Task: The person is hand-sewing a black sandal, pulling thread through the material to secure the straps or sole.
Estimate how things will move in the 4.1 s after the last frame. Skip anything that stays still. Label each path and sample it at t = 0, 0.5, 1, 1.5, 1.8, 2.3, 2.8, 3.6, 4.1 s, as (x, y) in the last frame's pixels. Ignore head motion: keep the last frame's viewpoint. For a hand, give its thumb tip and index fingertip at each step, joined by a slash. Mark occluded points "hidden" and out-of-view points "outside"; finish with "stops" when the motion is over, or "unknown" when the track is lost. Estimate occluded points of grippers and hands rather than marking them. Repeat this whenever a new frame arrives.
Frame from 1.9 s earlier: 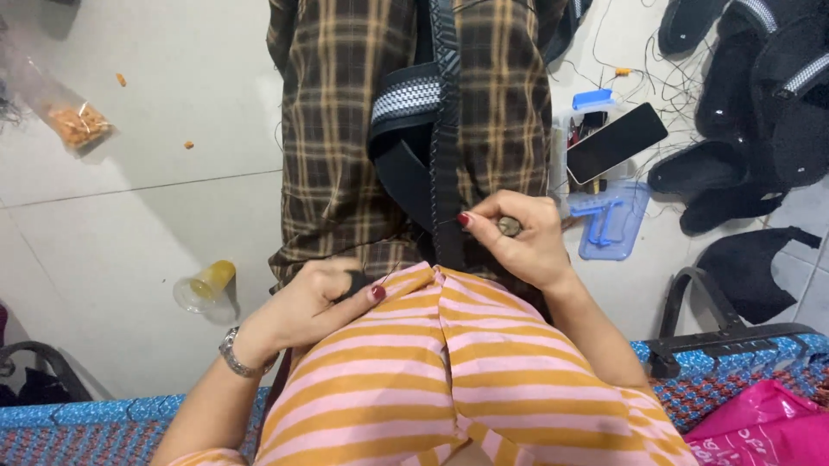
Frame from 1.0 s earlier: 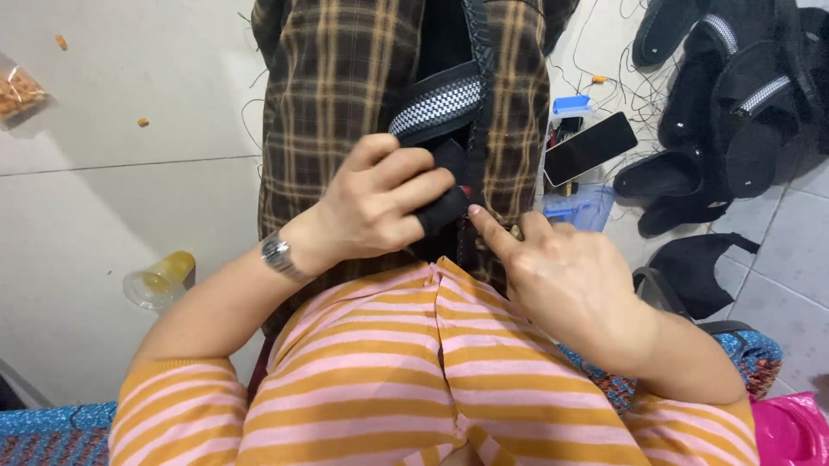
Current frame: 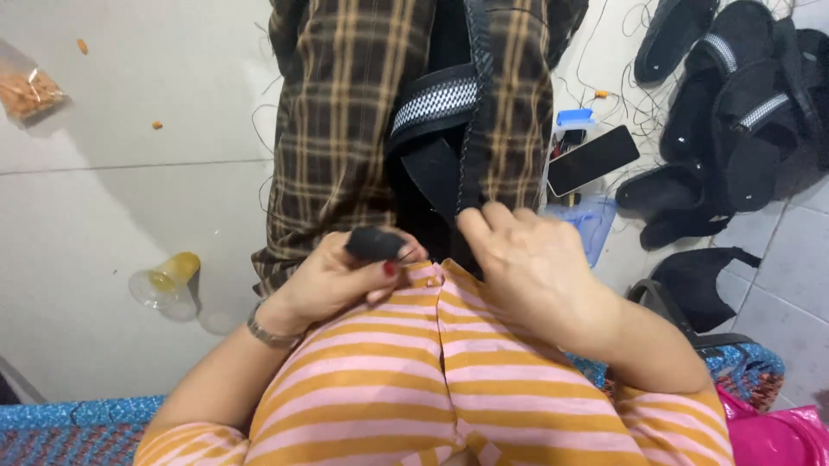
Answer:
wooden-handled sewing awl: (540, 236) (564, 237) (510, 264) (523, 284) (495, 237) (503, 241) (513, 246) (546, 230) (511, 228)
black sewing thread: hidden hidden (413, 216) (413, 218) (414, 218) (437, 225) (465, 234) hidden hidden
left hand: (394, 269)/(416, 250) (416, 234)/(421, 222) (381, 225)/(383, 202) (392, 227)/(393, 206) (373, 227)/(366, 202) (316, 201)/(303, 207) (404, 248)/(406, 199) (256, 187)/(248, 199) (413, 202)/(417, 184)
right hand: (454, 263)/(480, 235) (578, 281)/(550, 223) (475, 262)/(471, 260) (524, 276)/(522, 270) (533, 216)/(518, 203) (760, 172)/(787, 150) (485, 243)/(485, 234) (523, 219)/(521, 211) (509, 246)/(469, 212)

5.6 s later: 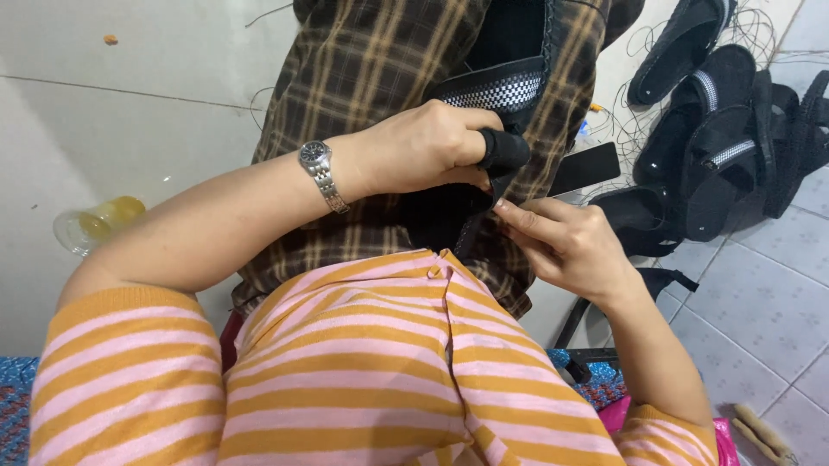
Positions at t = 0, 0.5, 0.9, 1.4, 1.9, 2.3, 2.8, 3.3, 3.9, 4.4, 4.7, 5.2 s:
black sandal with patterned strap: (500, 116) (490, 106) (500, 90) (500, 90) (500, 90) (500, 90) (500, 90) (500, 90) (500, 90) (500, 90) (500, 90) (495, 101)
wooden-handled sewing awl: (513, 214) (501, 200) (530, 220) (569, 246) (547, 243) (526, 240) (530, 205) (544, 209) (561, 213) (541, 194) (534, 203) (537, 201)
black sewing thread: hidden hidden hidden hidden hidden hidden (450, 179) (478, 181) (515, 182) hidden hidden hidden
left hand: (491, 189)/(458, 165) (462, 184)/(445, 162) (433, 217)/(452, 197) (427, 198)/(432, 178) (423, 192)/(429, 172) (426, 195)/(429, 179) (419, 183)/(429, 164) (304, 137)/(307, 110) (434, 246)/(463, 200) (355, 248)/(322, 259) (336, 96)/(312, 65) (460, 154)/(472, 155)
right hand: (517, 230)/(493, 205) (508, 212)/(501, 196) (508, 196)/(500, 187) (585, 278)/(554, 218) (508, 243)/(515, 231) (503, 240)/(503, 233) (557, 181)/(545, 169) (744, 233)/(782, 210) (523, 184)/(525, 192) (514, 199)/(518, 182) (526, 222)/(501, 180) (532, 222)/(499, 183)

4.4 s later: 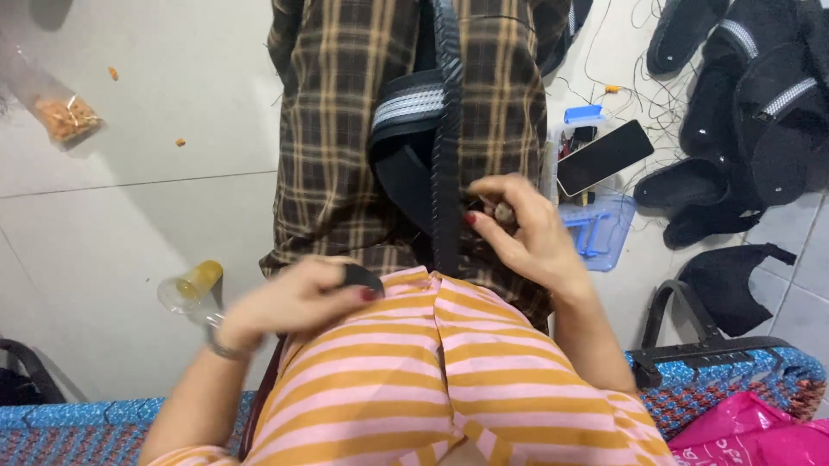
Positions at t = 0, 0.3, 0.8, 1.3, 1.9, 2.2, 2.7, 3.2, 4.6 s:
black sandal with patterned strap: (421, 135) (421, 135) (420, 145) (438, 145) (422, 136) stops
wooden-handled sewing awl: (500, 211) (492, 223) (489, 222) (492, 233) (453, 220) (460, 217) (462, 247) (490, 226) (464, 241)
black sewing thread: hidden hidden hidden hidden hidden hidden hidden (404, 220) (426, 226)
left hand: (344, 294)/(320, 309) (292, 174)/(265, 157) (396, 200)/(405, 199) (429, 207)/(417, 212) (387, 258)/(399, 241) (414, 229)/(414, 213) (372, 228)/(374, 206) (366, 231)/(360, 209) (370, 281)/(341, 303)
right hand: (476, 221)/(474, 205) (491, 241)/(452, 209) (492, 241)/(448, 213) (493, 258)/(470, 204) (468, 234)/(470, 228) (495, 245)/(467, 207) (452, 251)/(453, 234) (504, 196)/(492, 186) (442, 222)/(444, 228)

